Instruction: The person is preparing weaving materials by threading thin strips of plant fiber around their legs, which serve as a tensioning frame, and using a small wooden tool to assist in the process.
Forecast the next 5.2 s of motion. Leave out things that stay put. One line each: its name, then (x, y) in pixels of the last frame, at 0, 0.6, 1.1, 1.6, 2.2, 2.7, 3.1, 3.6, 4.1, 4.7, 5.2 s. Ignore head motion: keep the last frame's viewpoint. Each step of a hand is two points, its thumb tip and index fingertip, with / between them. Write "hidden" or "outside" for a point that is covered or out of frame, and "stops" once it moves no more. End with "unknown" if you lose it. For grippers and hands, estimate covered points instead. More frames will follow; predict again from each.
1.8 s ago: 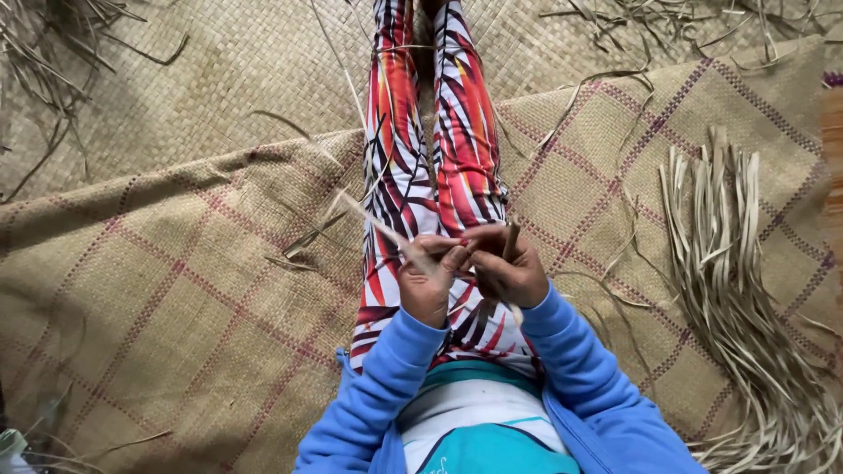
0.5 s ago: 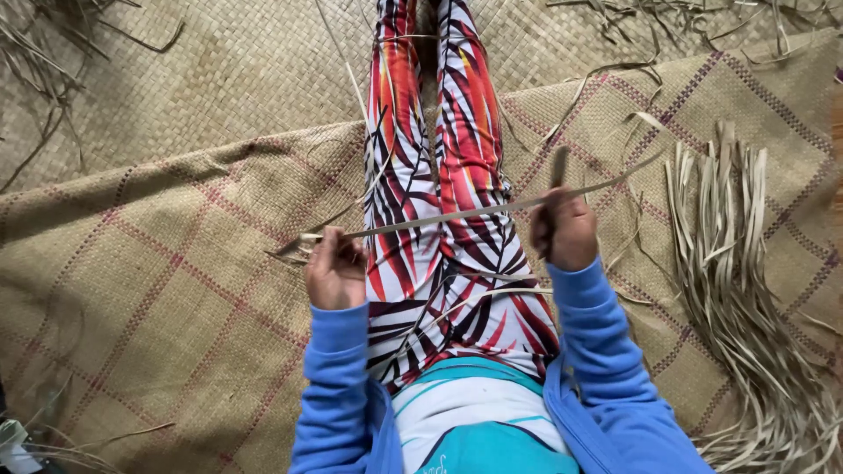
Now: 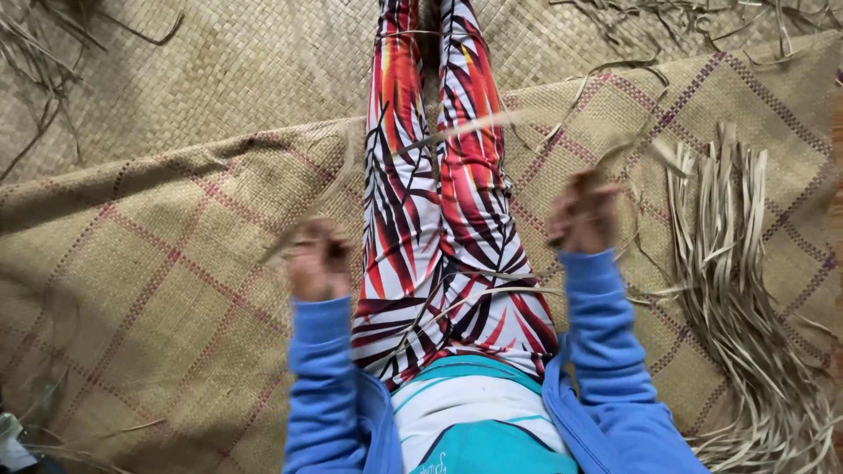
flat wooden scraping stick: (574, 208) (495, 209) (485, 240) (517, 264) (520, 175) (458, 197) (450, 193) (448, 199) (464, 179) (529, 152) (438, 219)
long pale fiber strip: (355, 60) (355, 60) (433, 142) (467, 100) (480, 181) (460, 221) (459, 217) (471, 226) (469, 231) (465, 220) (459, 253)
tan fiber strip: (474, 126) (547, 203) (588, 203) hidden hidden hidden hidden hidden hidden hidden hidden
left hand: (323, 222)/(320, 219) (406, 233)/(441, 233) (422, 217)/(429, 201) (445, 137)/(450, 100) (473, 210)/(471, 218) (456, 230)/(449, 229) (446, 235)/(444, 236) (449, 242)/(446, 245) (445, 263)/(448, 275) (417, 285)/(419, 293) (438, 268)/(428, 283)
right hand: (594, 202)/(596, 184) (485, 205)/(479, 219) (486, 257)/(482, 228) (496, 273)/(478, 276) (507, 166)/(487, 180) (439, 196)/(461, 201) (437, 193)/(457, 199) (434, 200)/(435, 196) (444, 176)/(449, 172) (516, 127)/(500, 145) (419, 220)/(430, 233)

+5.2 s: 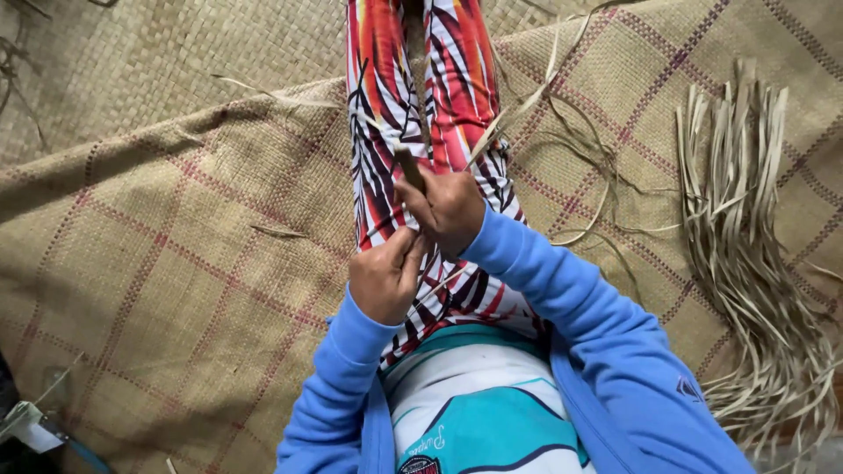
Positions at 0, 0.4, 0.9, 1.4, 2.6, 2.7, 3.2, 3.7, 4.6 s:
flat wooden scraping stick: (420, 188) (481, 116) (454, 143) (445, 149) (431, 168) (448, 153) (484, 157) (416, 203) (426, 220)
long pale fiber strip: (429, 244) (439, 221) (394, 198) (422, 205) (425, 225) (429, 227) (430, 221) (416, 250) (414, 250)
thin pale fiber offcut: hidden hidden hidden hidden hidden hidden hidden (344, 217) (366, 216)
left hand: (423, 242)/(414, 258) (394, 301)/(395, 312) (319, 205)/(289, 204) (409, 214)/(403, 223) (420, 237)/(416, 246) (411, 250)/(411, 259) (392, 256)/(390, 263) (409, 253)/(407, 267) (416, 253)/(411, 253)
right hand: (398, 191)/(414, 203) (460, 109)/(467, 110) (444, 132)/(440, 137) (432, 136)/(442, 137) (409, 163)/(433, 181) (425, 146)/(447, 169) (466, 134)/(466, 134) (391, 187)/(411, 206) (407, 214)/(422, 230)

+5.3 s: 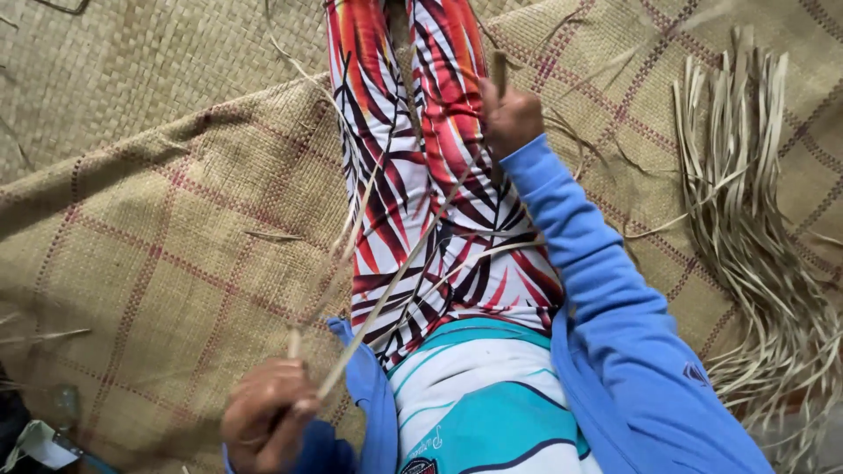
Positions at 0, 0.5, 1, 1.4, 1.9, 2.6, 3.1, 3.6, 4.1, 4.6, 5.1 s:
flat wooden scraping stick: (498, 112) (411, 170) (432, 163) (473, 121) (413, 167) (472, 120) (424, 158) (411, 172) (489, 103) (386, 234) (437, 135)
long pale fiber strip: (402, 270) (402, 215) (424, 227) (401, 249) (370, 230) (419, 229) (360, 214) (415, 225) (413, 226) (388, 268) (370, 271)
thin pale fiber offcut: (336, 270) (152, 272) stops
left hand: (311, 399)/(305, 397) (393, 229)/(381, 221) (417, 245)/(420, 256) (336, 349)/(346, 356) (324, 225)/(323, 211) (375, 293)/(385, 302) (297, 223)/(289, 211) (412, 237)/(409, 243) (357, 304)/(365, 308) (392, 276)/(391, 272) (311, 363)/(325, 364)
right hand: (481, 84)/(485, 113) (393, 162)/(400, 161) (398, 154)/(430, 173) (451, 97)/(463, 125) (392, 157)/(419, 168) (442, 106)/(468, 120) (406, 152)/(422, 154) (391, 167)/(418, 179) (472, 77)/(484, 107) (366, 237)/(389, 250) (420, 127)/(419, 118)

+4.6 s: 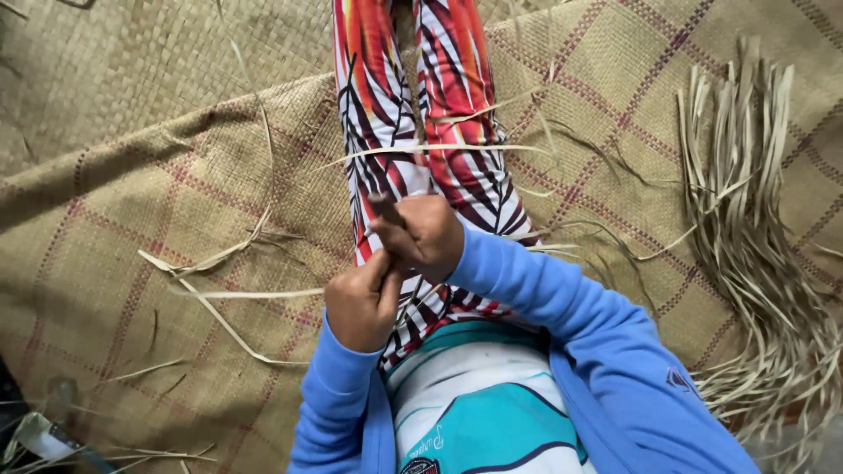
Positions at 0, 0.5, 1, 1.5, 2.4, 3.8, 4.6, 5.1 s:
flat wooden scraping stick: (395, 226) (449, 129) (433, 154) (434, 160) (411, 198) (518, 115) (426, 180) (525, 105)
long pale fiber strip: (395, 261) (376, 263) (364, 204) (427, 230) (410, 247) (412, 192) (418, 236) (409, 193)
left hand: (398, 269)/(398, 265) (314, 352)/(328, 354) (294, 241)/(285, 211) (418, 250)/(418, 261) (401, 260)/(407, 274) (343, 273)/(352, 283) (413, 259)/(408, 274) (355, 287)/(360, 297)
right hand: (375, 228)/(397, 242) (432, 120)/(432, 110) (410, 149)/(423, 148) (405, 150)/(432, 165) (390, 195)/(409, 211) (505, 103)/(503, 99) (394, 174)/(415, 192) (517, 61)/(509, 96)

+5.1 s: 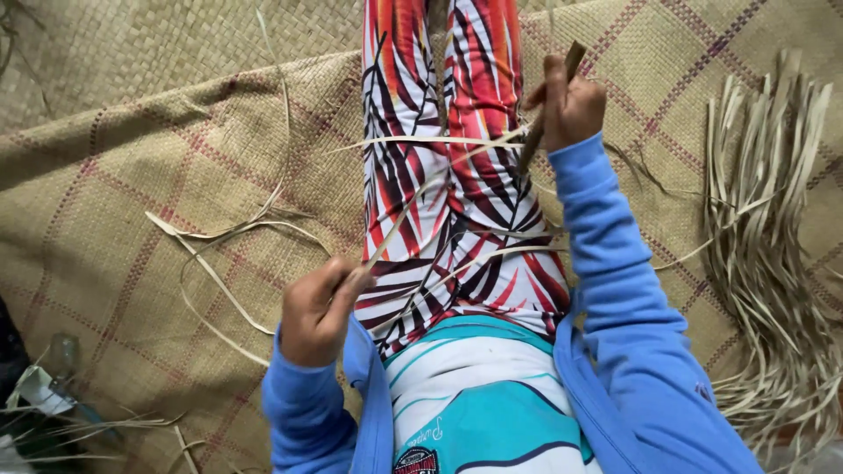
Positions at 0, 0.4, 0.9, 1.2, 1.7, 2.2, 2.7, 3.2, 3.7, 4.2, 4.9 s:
flat wooden scraping stick: (551, 108) (433, 223) (509, 132) (526, 123) (441, 238) (490, 145) (450, 167) (440, 180) (501, 147) (464, 175) (457, 213)
long pale fiber strip: (428, 187) (419, 235) (415, 235) (406, 196) (427, 246) (401, 266) (405, 205) (435, 211) (452, 205) (441, 222) (426, 187)
left hand: (368, 277)/(372, 287) (413, 248)/(407, 256) (338, 319)/(353, 326) (320, 281)/(329, 288) (428, 251)/(418, 265) (327, 375)/(335, 387) (388, 233)/(380, 221) (438, 218)/(431, 228) (423, 241)/(424, 253) (426, 233)/(426, 245) (427, 216)/(430, 193)
right hand: (548, 63)/(535, 98) (408, 197)/(413, 220) (494, 91)/(489, 129) (526, 76)/(513, 111) (414, 203)/(440, 234) (464, 110)/(497, 141) (428, 151)/(461, 171) (421, 163)/(448, 183) (479, 111)/(498, 139) (438, 166)/(451, 179) (427, 201)/(423, 209)

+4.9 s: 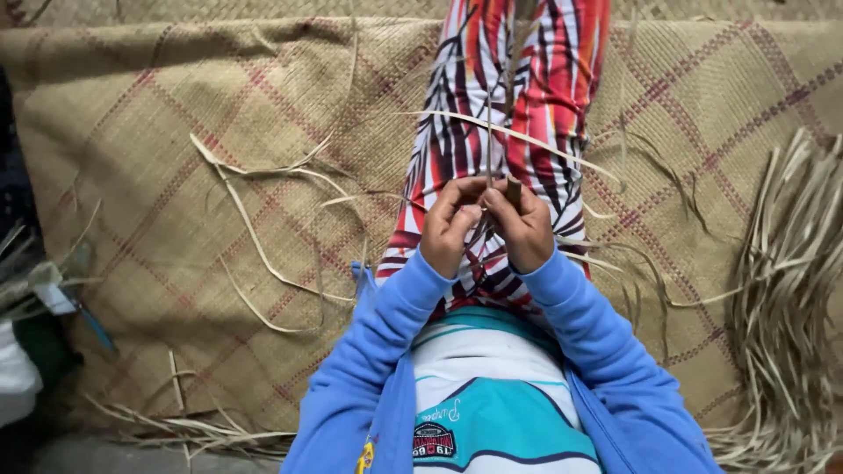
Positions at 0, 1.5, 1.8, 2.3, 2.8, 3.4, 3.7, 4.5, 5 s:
flat wooden scraping stick: (512, 211) (478, 221) (489, 219) (527, 190) (577, 191) (539, 180) (526, 190) (599, 116) (686, 109)
long pale fiber strip: (489, 178) (453, 156) (447, 140) (531, 139) (536, 145) (517, 184) (511, 190) (537, 192) (512, 179)
left hand: (483, 207)/(490, 185) (439, 68)/(439, 65) (416, 38)/(414, 33) (454, 93)/(458, 96) (514, 168)/(514, 172) (515, 191)/(520, 187) (507, 197)/(511, 197) (502, 242)/(496, 252) (467, 232)/(465, 241)
right hand: (485, 192)/(479, 199) (459, 217)/(458, 228) (468, 215)/(466, 223) (509, 162)/(500, 174) (605, 158)/(553, 173) (527, 147)/(529, 178) (516, 152)/(527, 189) (590, 85)/(603, 126) (703, 62)/(678, 113)

